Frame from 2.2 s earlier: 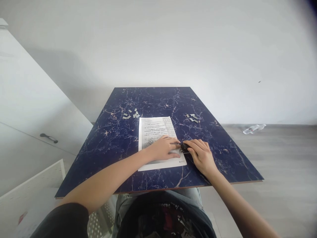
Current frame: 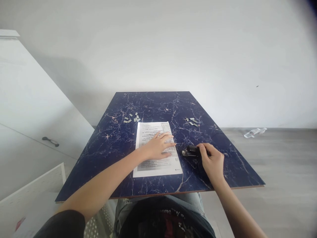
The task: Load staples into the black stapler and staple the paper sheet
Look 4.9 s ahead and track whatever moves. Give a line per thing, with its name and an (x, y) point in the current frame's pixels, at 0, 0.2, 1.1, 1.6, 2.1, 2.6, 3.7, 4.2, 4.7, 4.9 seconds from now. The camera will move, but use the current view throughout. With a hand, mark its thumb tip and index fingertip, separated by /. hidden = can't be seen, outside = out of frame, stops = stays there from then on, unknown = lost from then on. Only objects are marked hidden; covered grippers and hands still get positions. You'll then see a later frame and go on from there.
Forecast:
printed white paper sheet: (156, 147) (156, 147) (144, 156) (130, 165) (124, 165) (120, 166) stops
black stapler: (195, 151) (195, 152) (194, 152) (194, 152) (194, 152) (195, 152) (171, 127) (166, 127) (170, 127) (171, 127)
left hand: (172, 155)/(176, 146) (171, 156)/(175, 145) (162, 167)/(168, 148) (146, 178)/(157, 149) (144, 176)/(153, 150) (137, 178)/(150, 148) (161, 128)/(164, 122) (162, 129)/(162, 126) (155, 124)/(160, 125) (156, 125)/(159, 124)
right hand: (200, 145)/(197, 148) (200, 146)/(197, 148) (200, 146)/(197, 148) (199, 146)/(197, 148) (198, 146)/(197, 148) (199, 145)/(198, 148) (170, 132)/(170, 128) (175, 122)/(171, 124) (179, 120)/(177, 123) (181, 120)/(178, 123)

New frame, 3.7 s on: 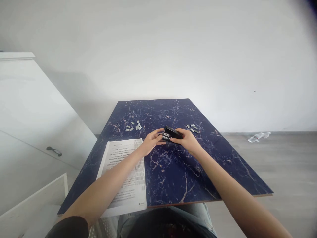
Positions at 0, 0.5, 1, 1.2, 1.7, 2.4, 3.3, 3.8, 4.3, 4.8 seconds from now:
black stapler: (172, 135) (168, 135) (172, 134) (172, 134) (174, 134) (174, 131) (171, 137) (169, 137) (171, 141) (169, 139)
silver staple strip: hidden hidden hidden hidden hidden hidden (153, 131) (159, 134) (164, 141) (188, 126)
left hand: (162, 135)/(165, 130) (164, 137)/(164, 134) (157, 132)/(162, 132) (157, 133)/(161, 132) (156, 133)/(159, 132) (156, 133)/(160, 131) (152, 130)/(155, 132) (160, 135)/(160, 135) (167, 143)/(163, 142) (151, 132)/(152, 138)
right hand: (171, 139)/(172, 135) (177, 129)/(172, 132) (180, 127)/(178, 130) (182, 127)/(179, 130) (177, 130)/(178, 130) (178, 130)/(180, 130) (177, 128)/(177, 134) (170, 140)/(175, 137) (168, 149)/(165, 143) (188, 126)/(191, 127)

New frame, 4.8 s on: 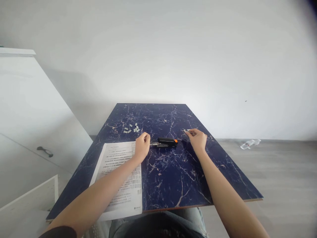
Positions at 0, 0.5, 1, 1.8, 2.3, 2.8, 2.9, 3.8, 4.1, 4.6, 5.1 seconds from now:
black stapler: (166, 142) (166, 142) (167, 142) (167, 142) (172, 142) (219, 160) (219, 162) stops
left hand: (149, 135)/(150, 140) (148, 141)/(151, 141) (157, 145)/(156, 142) (157, 144)/(156, 143) (153, 143)/(154, 148) (154, 145)/(155, 149) (154, 145)/(155, 149) (153, 145)/(155, 148) (154, 144)/(157, 146) (154, 144)/(157, 146) (153, 144)/(155, 148)
right hand: (185, 130)/(187, 132) (183, 131)/(183, 131) (173, 136)/(175, 142) (168, 147)/(168, 140) (174, 145)/(174, 140) (218, 163)/(223, 160) (218, 165)/(222, 160) (161, 145)/(162, 147) (157, 142)/(158, 144) (158, 142)/(159, 145) (158, 145)/(158, 146)

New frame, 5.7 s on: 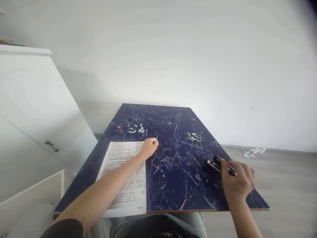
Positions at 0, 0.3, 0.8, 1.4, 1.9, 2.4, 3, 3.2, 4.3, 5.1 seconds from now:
black stapler: (222, 167) (222, 166) (204, 154) (166, 141) (168, 141) (167, 141) (167, 141) (167, 141) (171, 140) (171, 140)
left hand: (155, 143)/(157, 147) (156, 144)/(157, 149) (156, 143)/(157, 148) (157, 137)/(159, 136) (160, 143)/(160, 138) (158, 144)/(159, 139) (157, 142)/(159, 139) (156, 142)/(158, 140) (152, 138)/(152, 136) (140, 133)/(141, 132)
right hand: (222, 162)/(225, 163) (220, 165)/(224, 161) (202, 154)/(202, 150) (172, 135)/(170, 132) (174, 137)/(171, 138) (173, 137)/(172, 138) (173, 135)/(172, 138) (169, 144)/(169, 138) (175, 144)/(174, 139) (175, 145)/(175, 141)

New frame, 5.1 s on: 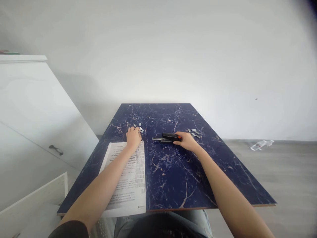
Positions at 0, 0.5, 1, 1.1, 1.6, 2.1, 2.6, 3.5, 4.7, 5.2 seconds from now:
silver staple strip: hidden hidden (141, 128) (146, 129) (156, 132) (157, 138) stops
left hand: (139, 133)/(140, 132) (137, 132)/(138, 131) (142, 127)/(143, 126) (147, 129)/(147, 128) (155, 135)/(160, 132) (156, 137)/(158, 137) (157, 139)/(158, 139) (156, 138)/(157, 139) (153, 139)/(154, 137) (153, 139)/(154, 138)

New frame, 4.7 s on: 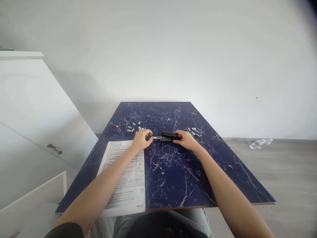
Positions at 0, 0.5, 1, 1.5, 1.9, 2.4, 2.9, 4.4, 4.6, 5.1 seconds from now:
black stapler: (170, 136) (170, 136) (170, 136) (170, 136) (170, 136) (169, 136) (169, 136) (211, 154) (220, 160) (215, 160)
left hand: (152, 138)/(153, 136) (153, 138)/(153, 137) (156, 139)/(156, 137) (161, 144)/(159, 139) (159, 142)/(158, 139) (156, 140)/(156, 139) (156, 141)/(157, 138) (155, 142)/(158, 142) stops
right hand: (174, 141)/(173, 136) (175, 139)/(174, 135) (176, 141)/(175, 134) (176, 142)/(175, 135) (176, 142)/(174, 134) (178, 135)/(176, 133) (177, 134)/(175, 133) (210, 157)/(211, 150) (220, 163)/(223, 157) (214, 160)/(219, 156)

